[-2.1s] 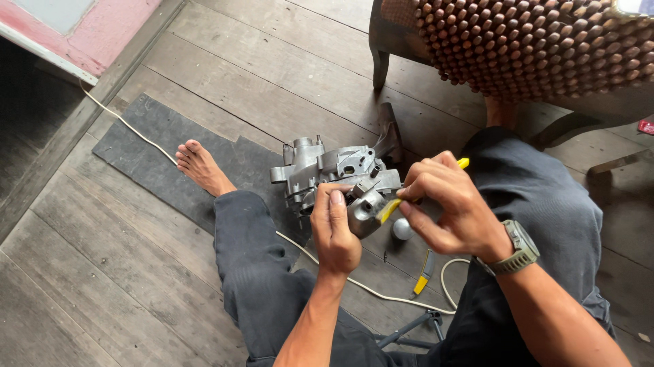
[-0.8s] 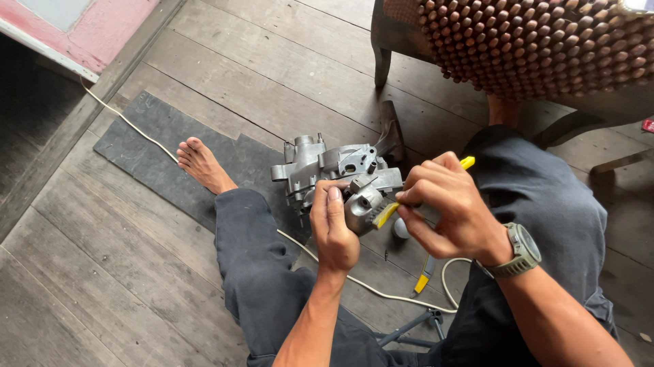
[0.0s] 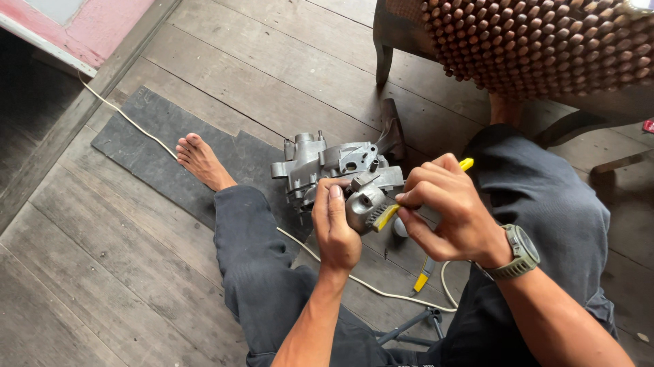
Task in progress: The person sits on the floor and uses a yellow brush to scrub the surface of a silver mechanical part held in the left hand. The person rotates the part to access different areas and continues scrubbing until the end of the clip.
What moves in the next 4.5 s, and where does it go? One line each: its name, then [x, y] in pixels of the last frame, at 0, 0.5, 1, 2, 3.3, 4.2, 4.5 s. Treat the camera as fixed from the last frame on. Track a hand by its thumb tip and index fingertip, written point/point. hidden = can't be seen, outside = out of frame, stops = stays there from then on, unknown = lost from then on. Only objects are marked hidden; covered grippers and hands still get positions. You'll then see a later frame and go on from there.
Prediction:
yellow wire brush: [389, 213] [390, 211] [396, 198] [399, 195] [395, 196] [388, 208] [396, 195]
left hand: [329, 189]/[353, 187] [327, 188]/[349, 187] [329, 189]/[350, 186] [336, 196]/[349, 178] [336, 190]/[342, 180] [340, 185]/[354, 160] [340, 185]/[353, 160]
right hand: [398, 207]/[404, 211] [398, 204]/[405, 210] [402, 195]/[411, 196] [407, 192]/[414, 193] [401, 192]/[409, 194] [397, 202]/[405, 206] [403, 191]/[412, 194]

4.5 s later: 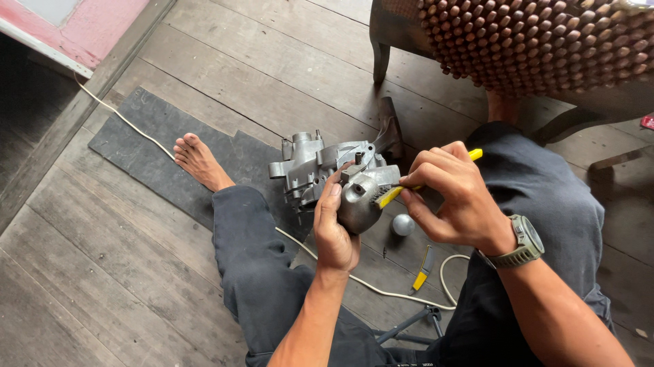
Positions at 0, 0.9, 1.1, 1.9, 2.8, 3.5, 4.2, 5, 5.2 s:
yellow wire brush: [392, 195] [389, 196] [379, 213] [379, 213] [378, 211] [390, 191] [378, 205] [377, 206] [385, 192]
left hand: [337, 185]/[349, 159] [334, 185]/[347, 159] [336, 184]/[350, 159] [336, 184]/[348, 158] [336, 184]/[346, 161] [341, 184]/[351, 161] [339, 182]/[346, 159] [335, 182]/[340, 162] [332, 183]/[336, 162]
right hand: [400, 191]/[408, 194] [396, 191]/[404, 195] [389, 208]/[397, 212] [388, 209]/[395, 211] [387, 207]/[396, 210] [400, 186]/[404, 190] [387, 200]/[395, 203] [387, 201]/[395, 205] [394, 189]/[402, 191]

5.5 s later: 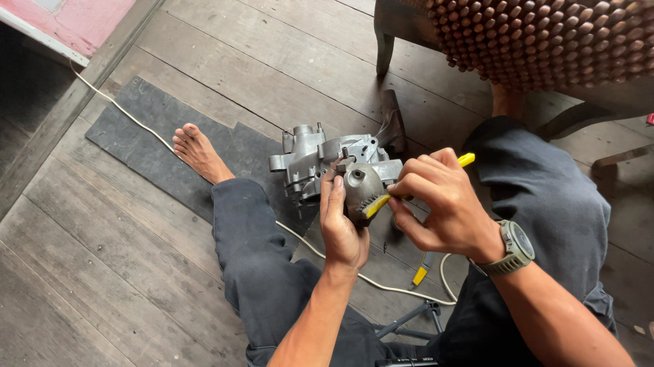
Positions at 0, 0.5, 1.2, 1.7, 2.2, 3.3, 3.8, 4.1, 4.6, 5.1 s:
yellow wire brush: [379, 204] [383, 196] [380, 201] [377, 206] [380, 199] [382, 198] [379, 200] [388, 189] [380, 198] [372, 212]
right hand: [391, 198]/[399, 202] [394, 191]/[403, 197] [392, 195]/[402, 199] [388, 202]/[396, 206] [394, 194]/[402, 198] [393, 193]/[403, 197] [389, 197]/[400, 200] [398, 184]/[405, 188] [392, 192]/[402, 196] [384, 207]/[394, 210]

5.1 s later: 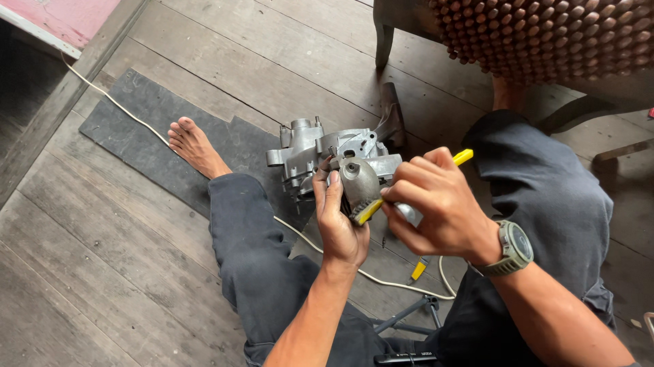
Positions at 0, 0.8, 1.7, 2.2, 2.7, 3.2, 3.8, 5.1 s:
yellow wire brush: [372, 209] [380, 198] [377, 201] [370, 213] [373, 208] [379, 198] stops
right hand: [384, 204]/[394, 207] [392, 193]/[401, 197] [390, 196]/[399, 198] [383, 207]/[392, 209] [385, 202]/[396, 205] [391, 193]/[401, 194] [396, 188]/[406, 193] [395, 189]/[405, 194]

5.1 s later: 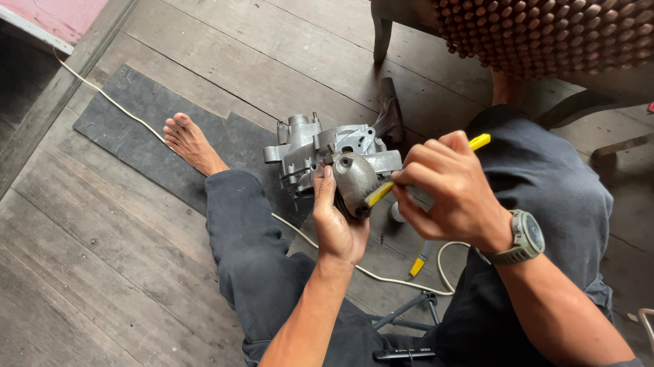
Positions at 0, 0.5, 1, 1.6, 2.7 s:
yellow wire brush: [382, 192] [378, 200] [372, 208] [374, 204] [385, 190]
right hand: [394, 186]/[404, 191] [390, 195]/[401, 197] [384, 201]/[398, 205] [385, 198]/[399, 200] [397, 184]/[408, 187]

